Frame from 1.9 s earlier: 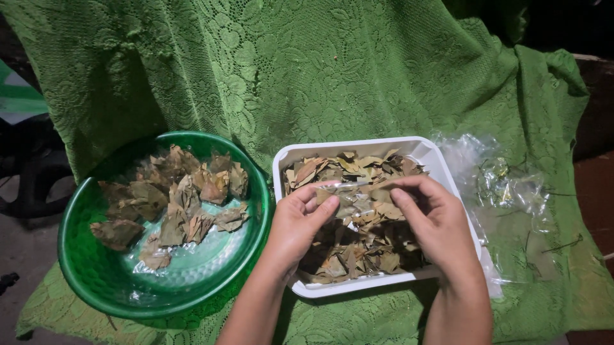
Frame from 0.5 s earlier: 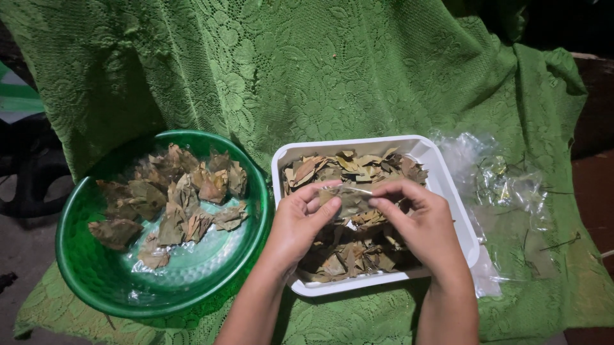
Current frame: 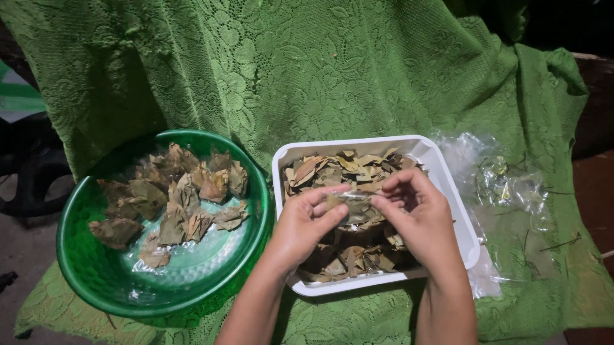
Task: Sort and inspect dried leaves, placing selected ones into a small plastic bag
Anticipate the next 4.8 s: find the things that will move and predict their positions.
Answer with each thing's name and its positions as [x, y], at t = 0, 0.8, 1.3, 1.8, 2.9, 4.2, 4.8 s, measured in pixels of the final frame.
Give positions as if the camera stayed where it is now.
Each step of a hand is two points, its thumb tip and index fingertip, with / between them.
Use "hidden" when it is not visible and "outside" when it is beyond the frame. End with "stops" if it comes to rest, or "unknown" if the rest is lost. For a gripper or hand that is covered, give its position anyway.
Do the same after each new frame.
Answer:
small clear plastic bag of dried leaves: [356, 209] [358, 215] [357, 204] [352, 214] [123, 252] [183, 231] [183, 231]
small clear plastic bag of dried leaves: hidden hidden hidden hidden hidden [477, 166] [354, 192]
left hand: [345, 209]/[344, 188] [352, 209]/[354, 197] [342, 200]/[343, 187] [349, 214]/[349, 206] [119, 236]/[91, 204] [288, 199]/[283, 161] [353, 198]/[331, 169]
right hand: [372, 202]/[385, 189] [362, 206]/[364, 196] [381, 190]/[374, 176] [358, 206]/[351, 198] [378, 192]/[375, 184] [492, 162]/[496, 147] [368, 193]/[362, 187]

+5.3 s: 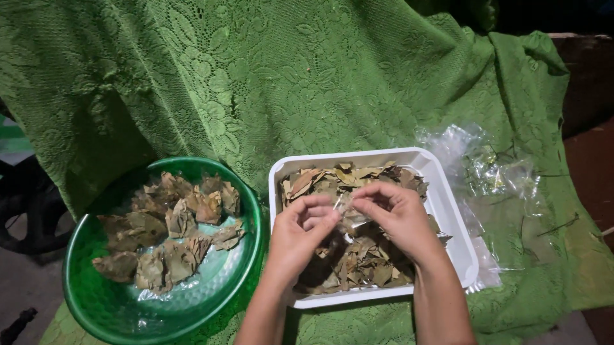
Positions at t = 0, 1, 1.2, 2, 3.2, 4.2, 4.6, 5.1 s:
small clear plastic bag of dried leaves: [345, 210] [326, 203] [328, 203] [340, 204] [335, 211] [317, 197] [323, 199] [326, 200]
dried olive-green leaf: hidden [374, 184] [375, 182] [355, 197] hidden hidden hidden hidden
left hand: [339, 215]/[330, 200] [318, 201]/[313, 197] [321, 204]/[313, 198] [328, 205]/[318, 199] [343, 219]/[335, 195] [304, 199]/[292, 178] [309, 202]/[298, 182] [309, 202]/[299, 180]
right hand: [352, 206]/[352, 196] [378, 201]/[379, 190] [379, 203]/[388, 184] [364, 199]/[373, 195] [356, 213]/[354, 194] [357, 222]/[358, 206] [371, 202]/[383, 217] [368, 200]/[378, 195]

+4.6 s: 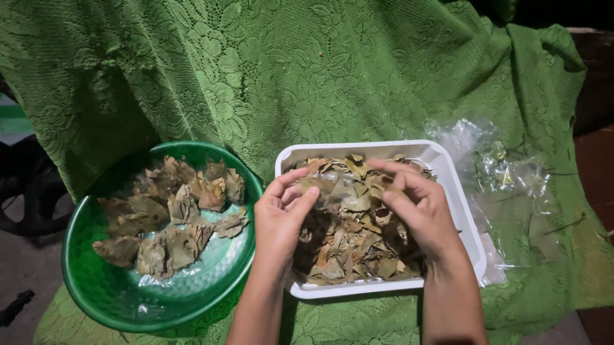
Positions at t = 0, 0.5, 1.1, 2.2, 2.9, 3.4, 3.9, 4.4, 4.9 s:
small clear plastic bag of dried leaves: [329, 190] [332, 191] [337, 192] [343, 199] [342, 197] [342, 192] [341, 190] [346, 198] [343, 197]
left hand: [315, 192]/[304, 171] [316, 192]/[305, 169] [323, 193]/[311, 172] [337, 198]/[324, 176] [335, 195]/[329, 183] [341, 199]/[328, 172] [335, 202]/[320, 168] [338, 203]/[320, 160] [342, 210]/[324, 164]
right hand: [381, 193]/[392, 209] [378, 191]/[387, 186] [365, 193]/[362, 185] [366, 194]/[356, 187] [359, 198]/[358, 182] [348, 202]/[365, 171] [365, 189]/[371, 167] [370, 196]/[375, 168] [359, 196]/[378, 163]

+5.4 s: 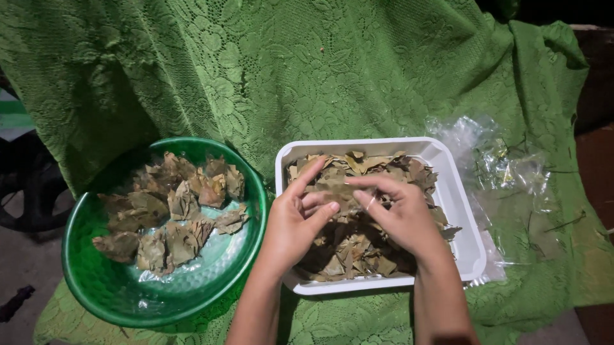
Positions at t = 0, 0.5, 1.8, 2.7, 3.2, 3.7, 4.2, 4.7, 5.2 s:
small clear plastic bag of dried leaves: [340, 196] [333, 196] [326, 185] [336, 188] [336, 188] [343, 199] [345, 202] [327, 185] [330, 184]
left hand: [340, 205]/[322, 152] [346, 211]/[332, 166] [305, 180]/[306, 177] [309, 184]/[310, 181] [309, 182]/[310, 180] [332, 190]/[333, 186] [341, 197]/[339, 190] [303, 182]/[303, 182] [307, 180]/[306, 182]
right hand: [356, 197]/[346, 181] [345, 195]/[351, 186] [379, 194]/[374, 166] [372, 195]/[381, 188] [378, 196]/[384, 188] [359, 196]/[365, 171] [351, 206]/[354, 188] [358, 210]/[357, 190] [383, 187]/[380, 177]

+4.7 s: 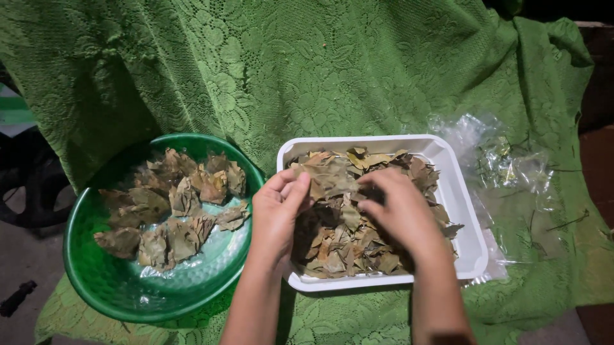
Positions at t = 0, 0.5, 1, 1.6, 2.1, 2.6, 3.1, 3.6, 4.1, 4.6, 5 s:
small clear plastic bag of dried leaves: [328, 181] [331, 180] [337, 184] [344, 190] [341, 186] [343, 189] [345, 196] [352, 203] [347, 194] [331, 185] [334, 181]
dried brown leaf: hidden [382, 180] [374, 179] [365, 185] hidden hidden hidden hidden hidden hidden hidden
left hand: [304, 178]/[304, 178] [309, 177]/[307, 178] [313, 177]/[313, 175] [320, 183]/[319, 180] [319, 179]/[318, 175] [325, 182]/[326, 178] [333, 186]/[338, 181] [350, 198]/[346, 190] [338, 189]/[335, 179] [322, 182]/[318, 173] [318, 182]/[314, 173]
right hand: [360, 206]/[358, 187] [386, 184]/[383, 174] [380, 182]/[387, 160] [376, 178]/[400, 164] [365, 187]/[381, 169] [364, 195]/[381, 163] [363, 198]/[369, 183] [358, 203]/[368, 195] [363, 194]/[362, 174] [355, 230]/[360, 213] [384, 187]/[400, 178]

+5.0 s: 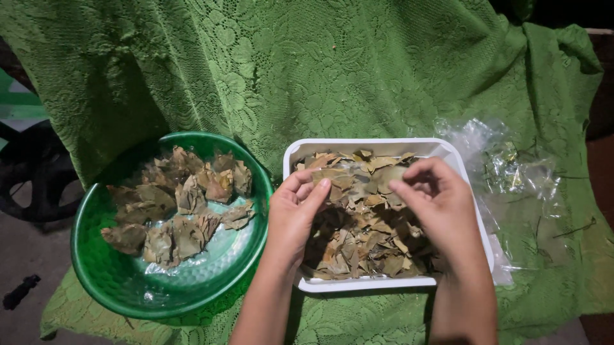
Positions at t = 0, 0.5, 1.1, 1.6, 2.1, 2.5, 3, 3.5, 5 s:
small clear plastic bag of dried leaves: [341, 182] [350, 184] [350, 186] [355, 190] [358, 200] [360, 204] [361, 204] [357, 198] [331, 182]
left hand: [325, 183]/[321, 174] [331, 185]/[326, 173] [337, 186]/[331, 171] [344, 192]/[341, 176] [356, 201]/[351, 181] [356, 202]/[352, 186] [358, 205]/[356, 189] [360, 207]/[354, 184] [314, 176]/[309, 165]
right hand: [392, 189]/[407, 181] [392, 180]/[401, 179] [381, 185]/[377, 177] [374, 187]/[388, 160] [371, 195]/[377, 179] [368, 197]/[370, 188] [368, 198]/[368, 190] [367, 199]/[369, 190] [386, 193]/[371, 183]

